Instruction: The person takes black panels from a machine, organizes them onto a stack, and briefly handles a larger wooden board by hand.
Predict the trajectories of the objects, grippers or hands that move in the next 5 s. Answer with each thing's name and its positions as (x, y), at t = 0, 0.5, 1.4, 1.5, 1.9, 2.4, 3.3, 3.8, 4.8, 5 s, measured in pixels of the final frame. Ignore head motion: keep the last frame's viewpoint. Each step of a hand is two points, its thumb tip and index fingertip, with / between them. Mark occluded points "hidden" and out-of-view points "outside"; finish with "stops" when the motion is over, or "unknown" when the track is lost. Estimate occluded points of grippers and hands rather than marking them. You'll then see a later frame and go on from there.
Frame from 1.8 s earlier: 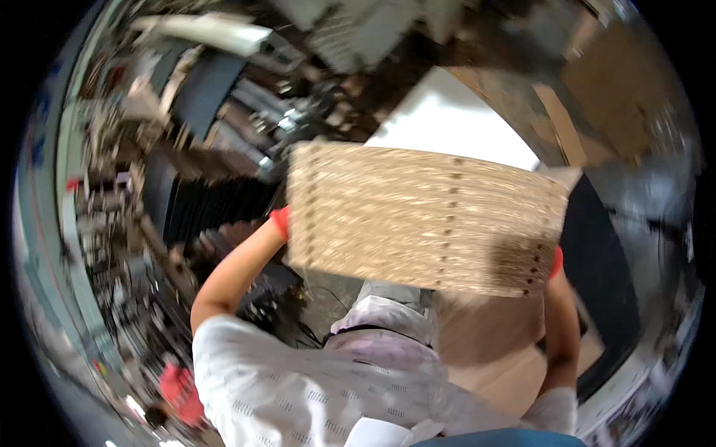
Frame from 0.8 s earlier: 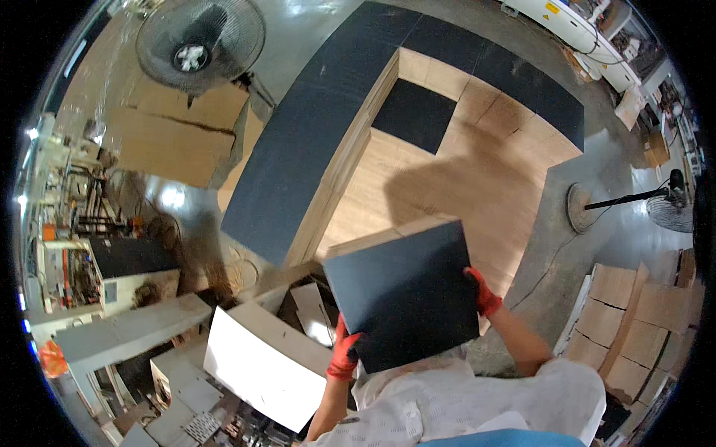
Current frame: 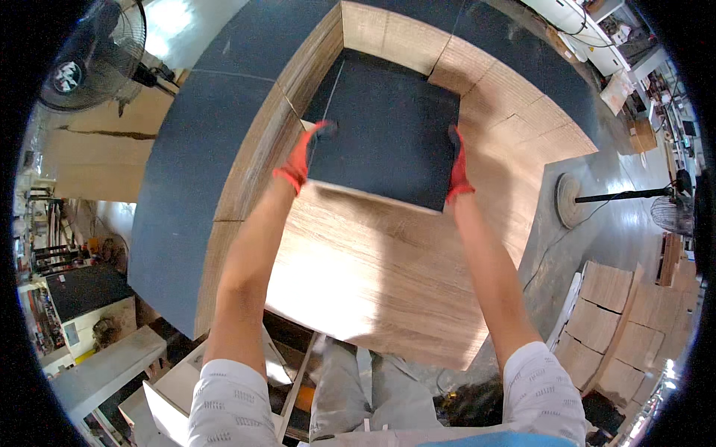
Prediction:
stack of black panels: (386, 132) (375, 128) (360, 92) (362, 93) (361, 92) (415, 65) stops
left hand: (316, 139)/(324, 128) (318, 204)/(325, 198) (352, 106)/(341, 128) (352, 106)/(342, 128) (344, 103)/(335, 126) (341, 210)/(313, 196) (338, 224)/(321, 206) (334, 216)/(320, 200) (328, 217)/(310, 192) (330, 220)/(311, 197)
right hand: (451, 130)/(429, 127) (451, 123)/(436, 120) (437, 82)/(418, 79) (437, 81)/(417, 79) (436, 77)/(419, 76) (455, 148)/(427, 146) (414, 204)/(423, 183) (411, 200)/(422, 179) (432, 232)/(445, 211) (424, 302)/(439, 281)

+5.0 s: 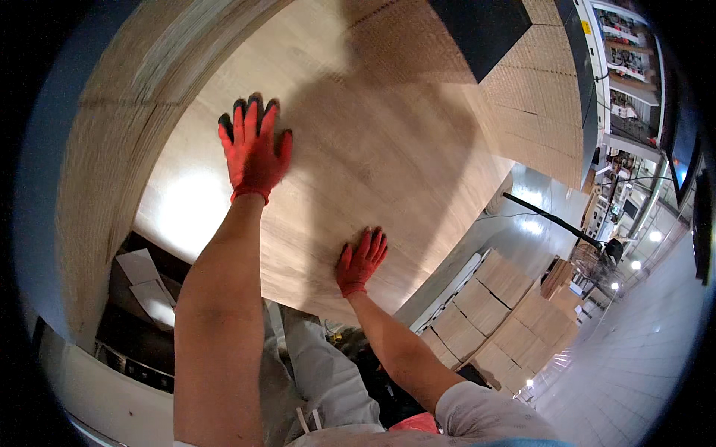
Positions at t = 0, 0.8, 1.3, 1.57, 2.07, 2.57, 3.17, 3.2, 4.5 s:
black square panel: hidden hidden hidden (174, 439) (174, 439) (174, 439) (181, 438) (179, 437) (200, 418)
left hand: (285, 134)/(273, 103) (265, 182)/(257, 162) (258, 247)/(245, 233) (287, 278)/(282, 253) (283, 400)/(264, 388) outside outside outside outside
right hand: (351, 242)/(372, 227) (349, 250)/(368, 237) (333, 234)/(343, 222) (361, 240)/(368, 231) (325, 291)/(331, 283) (253, 442)/(246, 439) (201, 446)/(190, 437) (199, 445)/(189, 436) (262, 432)/(248, 433)

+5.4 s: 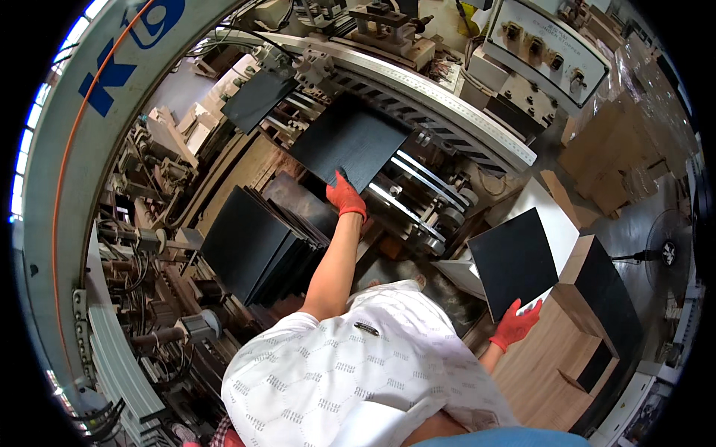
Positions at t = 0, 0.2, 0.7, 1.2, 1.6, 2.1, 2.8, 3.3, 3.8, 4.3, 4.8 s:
left hand: (336, 169)/(335, 170) (334, 169)/(335, 169) (333, 172)/(335, 173) (346, 178)/(343, 184) (278, 281)/(261, 286) (256, 296)/(241, 308) (242, 160)/(234, 161) (262, 120)/(255, 121) (256, 122)/(253, 122) (256, 132)/(249, 130) (248, 250)/(236, 239)
right hand: (520, 300)/(541, 299) (508, 267)/(525, 257) (413, 224)/(410, 211) (415, 230)/(411, 215) (416, 233)/(410, 218) (405, 228)/(413, 225) (378, 206)/(386, 203) (376, 202)/(385, 196) (374, 200)/(383, 194) (369, 201)/(379, 195) (369, 207)/(382, 201)

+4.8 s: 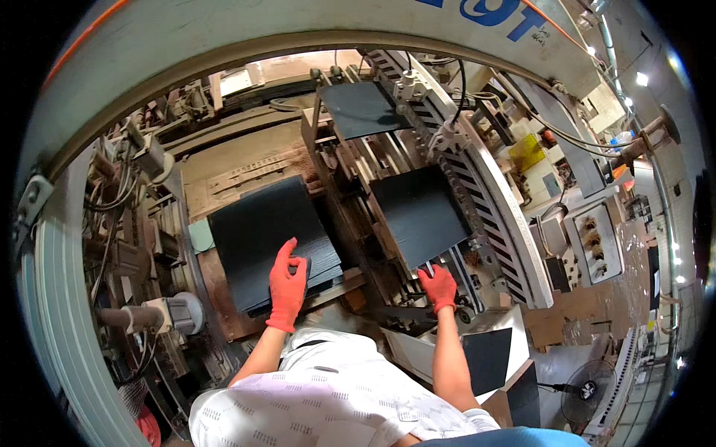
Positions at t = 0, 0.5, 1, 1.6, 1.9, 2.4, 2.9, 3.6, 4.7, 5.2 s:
black square panel: (420, 215) (420, 215) (420, 215) (420, 215) (420, 215) (420, 215) (427, 209) (478, 346) (489, 354) (489, 355)
black square panel: (270, 240) (270, 240) (270, 240) (270, 240) (270, 240) (278, 249) (287, 272) (416, 216) (443, 205) (440, 212)
left hand: (304, 254)/(293, 234) (356, 135)/(351, 135) (364, 108)/(345, 113) (315, 264)/(284, 243) (282, 294)/(245, 286) (266, 311)/(255, 305) (281, 315)/(281, 308) (402, 232)/(385, 226) (422, 213)/(410, 210) (409, 214)/(403, 219)
right hand: (419, 271)/(428, 271) (423, 267)/(432, 269) (426, 262)/(433, 265) (427, 275)/(435, 276) (426, 278)/(436, 277) (426, 258)/(437, 257) (429, 252)/(431, 245) (467, 402)/(462, 389) (476, 386)/(483, 384) (479, 386)/(494, 386)

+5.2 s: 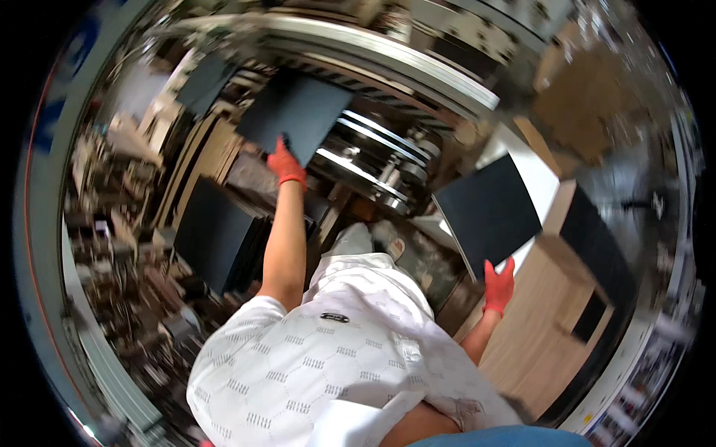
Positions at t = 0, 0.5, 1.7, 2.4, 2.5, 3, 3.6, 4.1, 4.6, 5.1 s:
black square panel: (294, 115) (282, 141) (272, 121) (400, 208) (417, 215) (496, 239) (495, 211) (482, 225) stops
black square panel: (213, 232) (213, 232) (244, 264) (291, 141) (290, 127) (289, 111) (295, 112) (292, 132) stops
black square panel: hidden hidden (215, 237) (215, 237) (215, 237) (215, 237) (215, 237) (215, 237) (215, 237) (239, 237)
left hand: (280, 138)/(283, 144) (280, 224)/(262, 221) (244, 299)/(244, 292) (275, 175)/(274, 174) (278, 156)/(277, 156) (274, 136)/(276, 137) (280, 131)/(281, 136) (294, 161)/(295, 163) (244, 280)/(234, 291) (248, 292)/(244, 292)
right hand: (491, 260)/(513, 252) (359, 201)/(363, 179) (296, 155)/(309, 147) (442, 275)/(444, 257) (451, 285)/(456, 265) (478, 305)/(492, 292) (494, 253)/(513, 249) (472, 237)/(480, 226) (319, 168)/(319, 174) (318, 165)/(323, 158)

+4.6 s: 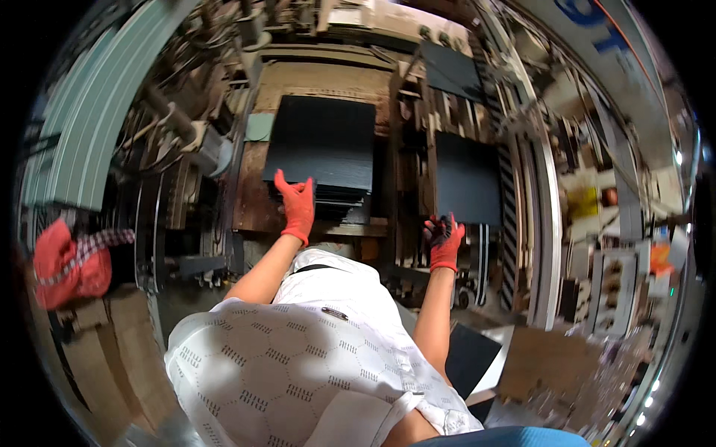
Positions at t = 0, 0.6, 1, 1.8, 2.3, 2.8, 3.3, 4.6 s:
black square panel: (468, 179) (468, 179) (470, 171) (464, 315) (471, 362) (485, 360) (482, 353) (475, 349)
black square panel: (321, 142) (334, 151) (322, 182) (457, 167) (463, 154) (468, 158) (462, 153) (465, 176)
black square panel: hidden hidden (326, 121) (326, 121) (326, 121) (326, 121) (326, 121) (328, 155)
left hand: (311, 183)/(285, 173) (290, 189)/(282, 183) (297, 202)/(297, 190) (449, 165)/(445, 158) (458, 155)/(450, 158) (466, 162)/(455, 161) (464, 156)/(452, 155) (280, 190)/(272, 188)
right hand: (455, 215)/(445, 214) (451, 211)/(454, 210) (454, 202)/(461, 202) (420, 369)/(430, 358) (417, 391)/(428, 392) (454, 375)/(458, 380) (453, 370)/(459, 379) (449, 201)/(453, 205)

